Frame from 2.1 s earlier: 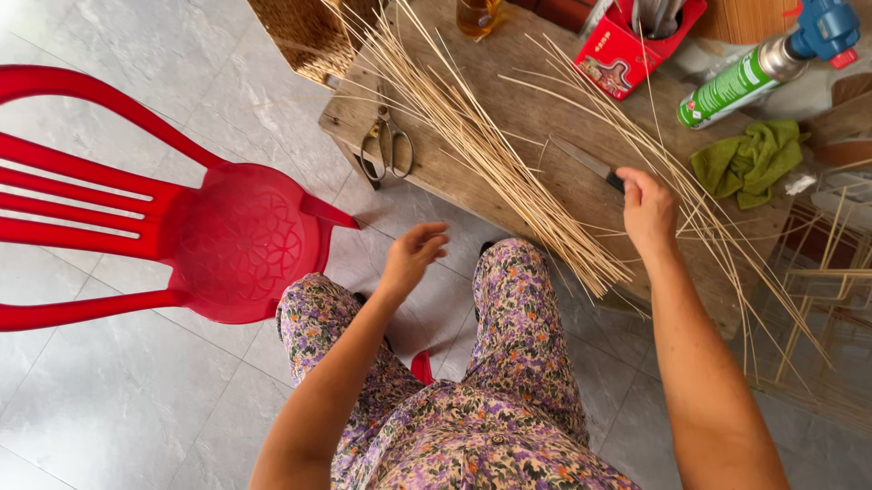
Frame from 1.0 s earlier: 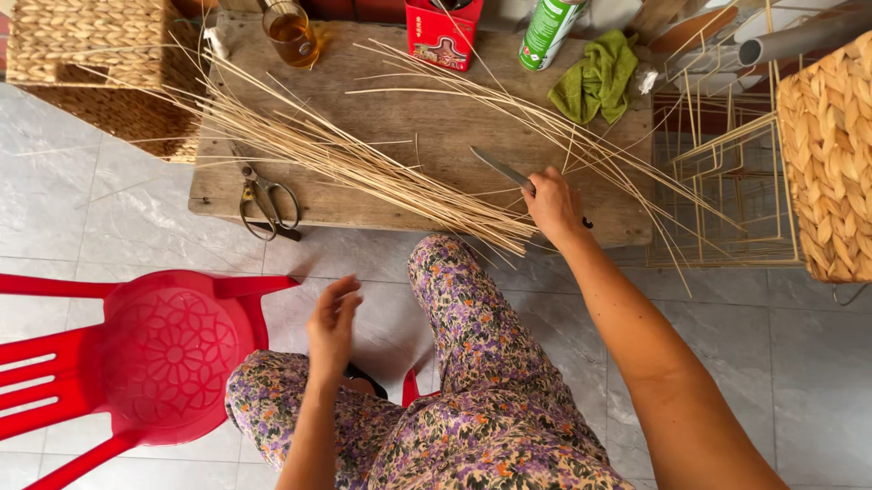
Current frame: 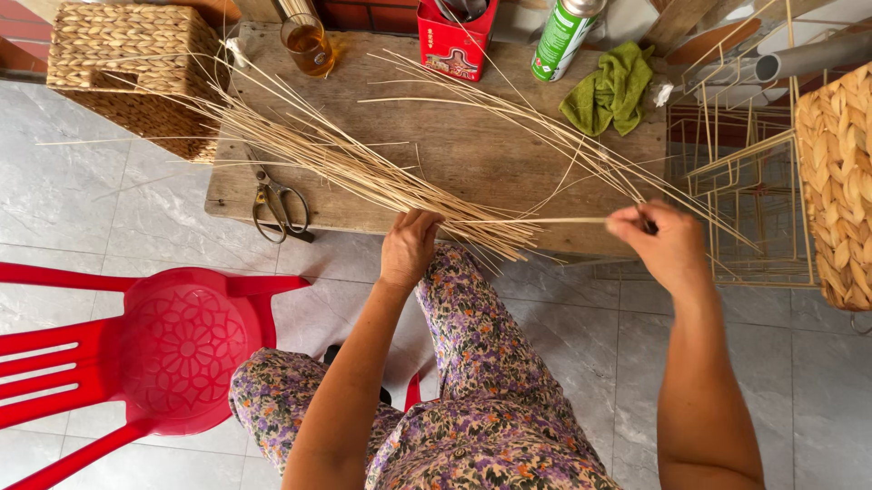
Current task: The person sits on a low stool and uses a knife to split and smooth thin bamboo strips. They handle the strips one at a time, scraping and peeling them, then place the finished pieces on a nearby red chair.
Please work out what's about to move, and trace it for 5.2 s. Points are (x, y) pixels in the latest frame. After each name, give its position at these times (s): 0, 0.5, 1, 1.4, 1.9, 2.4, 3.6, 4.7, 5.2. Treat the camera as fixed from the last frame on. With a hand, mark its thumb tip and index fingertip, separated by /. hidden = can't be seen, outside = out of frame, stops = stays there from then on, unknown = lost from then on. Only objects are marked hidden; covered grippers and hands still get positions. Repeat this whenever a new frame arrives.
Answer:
black-handled knife: (640, 212) (634, 185) (652, 190) (820, 181) (825, 185) (624, 238) (629, 251) (411, 280) (456, 251)
small bunch of bamboo strips: (572, 142) (586, 150) (567, 140) (655, 122) (767, 131) (571, 191) (65, 339) (34, 223) outside
left hand: (437, 223)/(439, 221) (456, 235)/(460, 199) (462, 233)/(466, 201) (465, 229)/(464, 198) (461, 204)/(466, 168) (585, 198)/(606, 201) outside outside outside
right hand: (613, 226)/(615, 220) (625, 209)/(659, 166) (649, 211)/(664, 206) (791, 208)/(817, 194) (780, 202)/(772, 192) (594, 270)/(591, 252) (593, 257)/(587, 235) (397, 296)/(381, 284) (437, 257)/(426, 248)

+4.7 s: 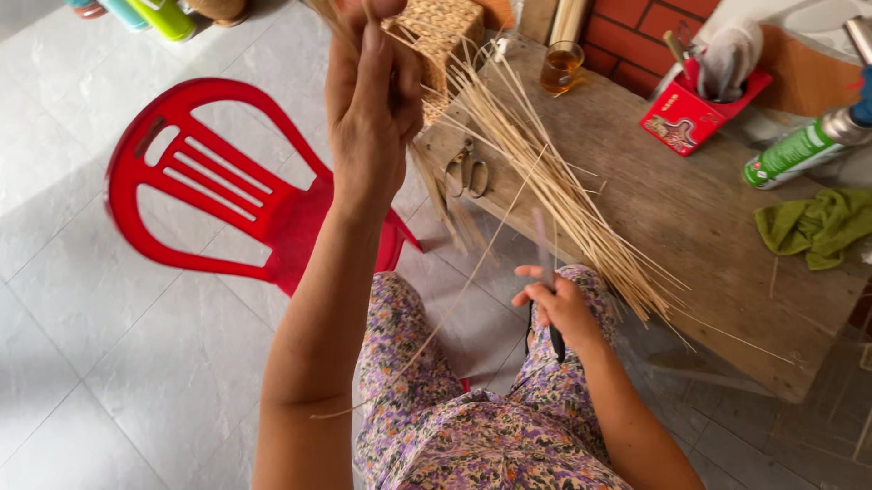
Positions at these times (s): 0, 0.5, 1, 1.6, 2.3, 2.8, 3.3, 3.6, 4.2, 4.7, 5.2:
black-handled knife: (549, 283) (602, 280) (597, 280) (657, 238) (568, 213) outside (748, 213) (673, 237) (601, 291) (507, 318) (557, 283)
small bunch of bamboo strips: (381, 95) outside (664, 89) (621, 118) (491, 300) (407, 304) (328, 309) (249, 282) (282, 296) (288, 295) (273, 313)
single thin bamboo strip: hidden hidden hidden hidden (610, 91) (803, 256) (715, 247) (708, 272) stops
single thin bamboo strip: (454, 302) (454, 302) (454, 302) (454, 302) (454, 302) (454, 302) (454, 302) (454, 302) (454, 302) (355, 288) (279, 309)
left hand: (374, 39)/(396, 22) outside (671, 103)/(673, 105) (619, 133)/(629, 149) (477, 307)/(493, 324) (415, 319)/(432, 327) (357, 334)/(373, 337) (294, 291)/(299, 289) (317, 301)/(309, 315) (314, 290)/(325, 305) (299, 322)/(308, 336)
right hand: (531, 289)/(520, 274) (583, 276)/(576, 264) (577, 274)/(569, 266) (631, 233)/(627, 209) (543, 210)/(529, 219) outside/(856, 156) (730, 226)/(747, 216) (652, 243)/(654, 231) (582, 297)/(579, 287) (499, 329)/(498, 305) (540, 297)/(531, 284)

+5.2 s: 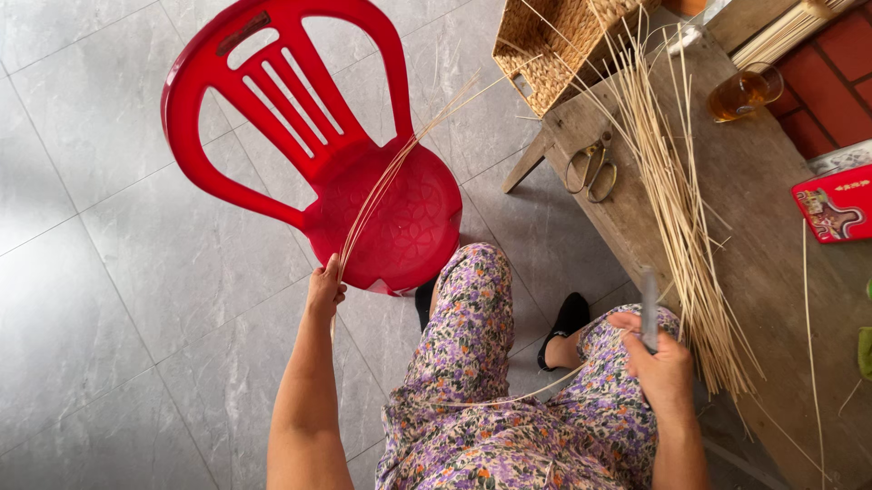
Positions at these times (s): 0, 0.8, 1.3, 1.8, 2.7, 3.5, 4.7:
black-handled knife: (650, 327) (739, 380) (753, 383) (681, 361) (670, 377) (626, 399) (779, 423)
single thin bamboo strip: (579, 367) (717, 418) (759, 445) (712, 448) (725, 443) (810, 429) (697, 392)
left hand: (335, 251)/(338, 267) (318, 277)/(306, 264) (583, 389)/(597, 382) (494, 397)/(508, 398) (575, 372)/(578, 367) (565, 370)/(569, 367) (508, 369)/(514, 366)
right hand: (625, 333)/(618, 315) (700, 360)/(698, 339) (710, 359)/(722, 327) (676, 356)/(637, 327) (686, 371)/(638, 362) (617, 388)/(607, 347) (802, 402)/(783, 354)

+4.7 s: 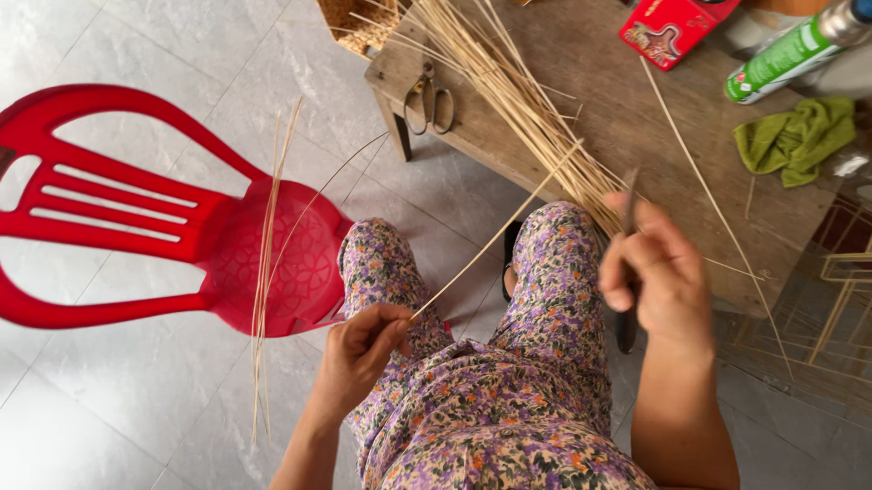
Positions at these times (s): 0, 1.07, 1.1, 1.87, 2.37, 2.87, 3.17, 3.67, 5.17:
black-handled knife: (628, 261) hidden hidden (593, 197) (570, 217) (545, 239) (612, 202) (621, 210) (529, 261)
single thin bamboo strip: (456, 276) (482, 252) (488, 248) (530, 248) (485, 250) (524, 250) (527, 253) (486, 245) (516, 259)
left hand: (402, 325)/(410, 320) (438, 293)/(442, 292) (442, 290)/(446, 288) (467, 291)/(468, 290) (449, 282)/(453, 282) (475, 286)/(476, 287) (464, 295)/(466, 296) (452, 282)/(457, 283) (482, 288)/(485, 286)
right hand: (635, 234)/(612, 198) (546, 200)/(527, 188) (540, 203)/(520, 192) (546, 218)/(532, 198) (568, 230)/(558, 191) (549, 251)/(527, 227) (611, 217)/(597, 195) (611, 230)/(600, 186) (532, 267)/(515, 245)

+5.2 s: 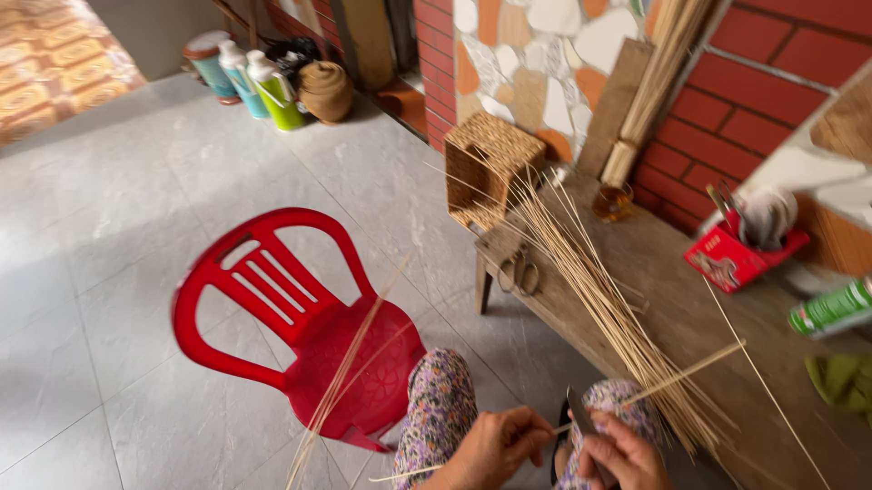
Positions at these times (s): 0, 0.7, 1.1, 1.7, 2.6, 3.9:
black-handled knife: (590, 433) (695, 457) (613, 478) (656, 458) (616, 469) (667, 448)
single thin bamboo strip: (579, 422) (569, 436) (562, 429) (586, 430) (586, 424) (607, 413)
left hand: (546, 433)/(548, 434) (512, 449)/(515, 452) (535, 434)/(543, 441) (526, 446)/(531, 455) (556, 430)/(559, 422) (533, 437)/(537, 438)
right hand: (592, 440)/(578, 414) (696, 421)/(682, 398) (609, 456)/(595, 413) (646, 428)/(632, 413) (610, 445)/(599, 410) (662, 419)/(651, 392)

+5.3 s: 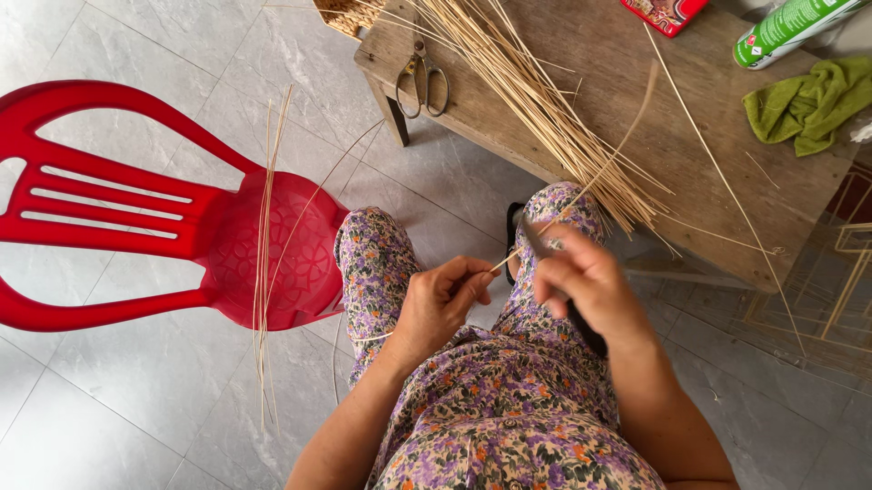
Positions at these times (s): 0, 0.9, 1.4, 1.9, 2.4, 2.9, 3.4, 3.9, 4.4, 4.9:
black-handled knife: (561, 283) (572, 255) (577, 252) (557, 211) (563, 201) (570, 191) (552, 198) (625, 151) (579, 185) (546, 198)
single thin bamboo strip: (525, 246) (551, 219) (526, 255) (537, 222) (518, 238) (547, 208) (546, 203) (555, 206) (561, 203) (560, 197)
left hand: (486, 276)/(492, 272) (473, 282)/(480, 280) (506, 272)/(513, 264) (504, 256)/(506, 249) (483, 266)/(489, 260) (498, 256)/(503, 249) (496, 256)/(499, 251) (488, 265)/(493, 260) (484, 264)/(487, 260) (490, 261)/(494, 257)
right hand: (548, 263)/(530, 232) (559, 235)/(547, 226) (576, 247)/(564, 210) (564, 224)/(555, 201) unknown

